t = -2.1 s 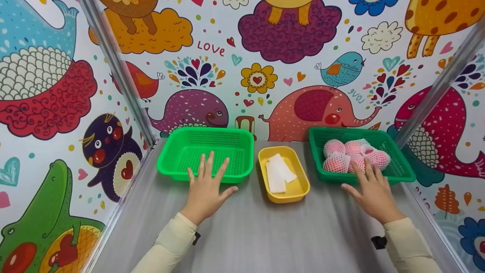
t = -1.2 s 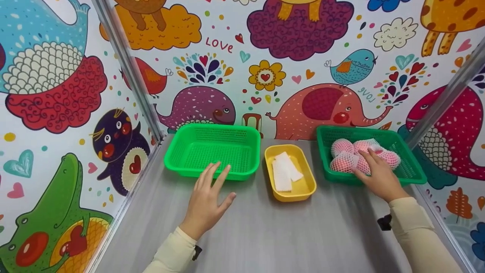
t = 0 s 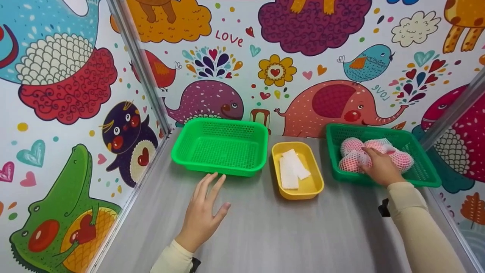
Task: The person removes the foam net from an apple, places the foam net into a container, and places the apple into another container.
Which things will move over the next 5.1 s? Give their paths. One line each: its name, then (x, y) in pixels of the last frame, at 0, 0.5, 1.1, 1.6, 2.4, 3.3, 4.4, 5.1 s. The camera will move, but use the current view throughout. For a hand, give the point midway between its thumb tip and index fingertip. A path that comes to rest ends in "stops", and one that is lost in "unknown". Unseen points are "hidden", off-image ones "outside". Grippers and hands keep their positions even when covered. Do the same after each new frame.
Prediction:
red-yellow apple: (351, 163) (351, 163) (351, 163) (351, 163) (348, 161) (348, 161) (361, 154) (365, 169)
white foam net: (351, 162) (351, 162) (351, 162) (351, 162) (348, 161) (348, 160) (361, 154) (365, 170)
left hand: (227, 192) (228, 193) (225, 195) (224, 195) (221, 197) stops
right hand: (358, 160) (357, 165) (353, 167) (352, 166) (347, 163) (349, 162) (368, 154) (374, 171)

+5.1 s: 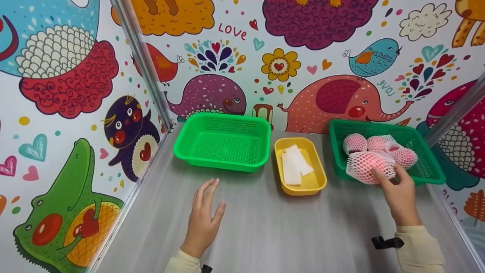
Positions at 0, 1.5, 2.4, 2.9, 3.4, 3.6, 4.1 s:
red-yellow apple: (370, 166) (314, 217) (302, 229) (298, 233) stops
white foam net: (370, 167) (315, 217) (302, 229) (299, 233) stops
left hand: (221, 194) (251, 207) (287, 236) stops
right hand: (378, 167) (323, 211) (308, 224) (305, 228) (312, 226) (308, 231) (302, 238)

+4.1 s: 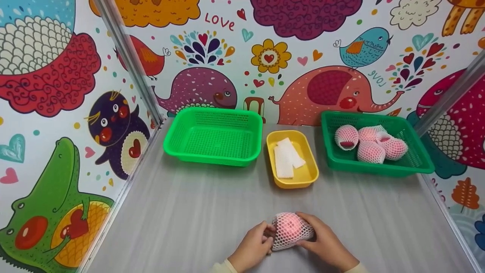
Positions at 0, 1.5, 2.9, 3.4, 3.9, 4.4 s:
red-yellow apple: (289, 227) (277, 228) stops
white foam net: (291, 230) (294, 229) (290, 152) (284, 157) stops
right hand: (295, 230) (300, 224) (293, 162) (281, 171) stops

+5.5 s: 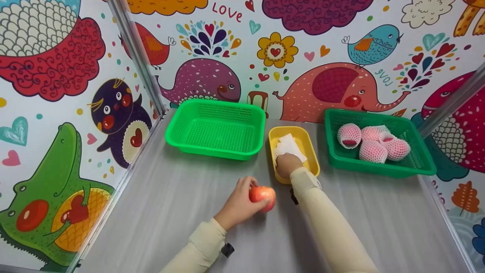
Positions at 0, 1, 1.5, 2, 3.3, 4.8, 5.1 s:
red-yellow apple: (262, 198) (218, 134) (203, 132) (198, 136) (191, 137) stops
left hand: (263, 196) (221, 138) (206, 137) (200, 138) (193, 132) (234, 198) (233, 199)
right hand: (279, 170) (279, 170) (278, 170) (279, 170) (278, 169) (328, 145) (368, 148)

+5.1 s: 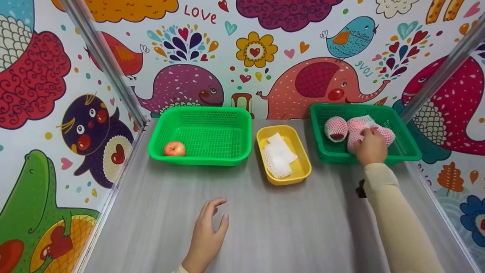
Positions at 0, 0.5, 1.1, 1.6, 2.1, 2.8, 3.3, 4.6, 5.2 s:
pinkish-red apple: (358, 143) (358, 143) (358, 139) (357, 137) (356, 137) (359, 134) (359, 135) (316, 151) (296, 182)
white foam net: (358, 143) (358, 143) (358, 139) (357, 137) (356, 137) (358, 135) (359, 137) (314, 151) (296, 183)
left hand: (228, 210) (218, 212) (210, 215) (208, 217) (210, 217) (214, 219) (217, 219) (231, 214) (239, 218)
right hand: (356, 140) (362, 142) (357, 146) (358, 142) (360, 138) (363, 133) (361, 133) (319, 159) (302, 192)

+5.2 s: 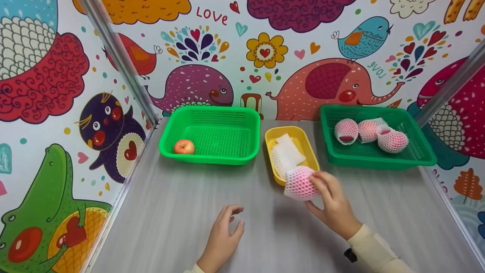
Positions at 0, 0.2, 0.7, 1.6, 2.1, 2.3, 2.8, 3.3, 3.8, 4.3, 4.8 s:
pinkish-red apple: (302, 184) (295, 195) (288, 207) (289, 212) (289, 212) (289, 213) (288, 215) (282, 219) (278, 218) stops
white foam net: (302, 184) (294, 195) (287, 207) (292, 212) (290, 214) (291, 214) (291, 217) (290, 221) (298, 220) (312, 199) (309, 161)
left hand: (245, 216) (252, 219) (261, 227) (274, 218) (276, 216) (278, 216) (281, 218) (280, 220) (282, 220) (282, 225) (282, 225)
right hand: (308, 193) (301, 204) (293, 216) (298, 215) (292, 215) (292, 216) (292, 220) (292, 223) (304, 216) (319, 204) (319, 166)

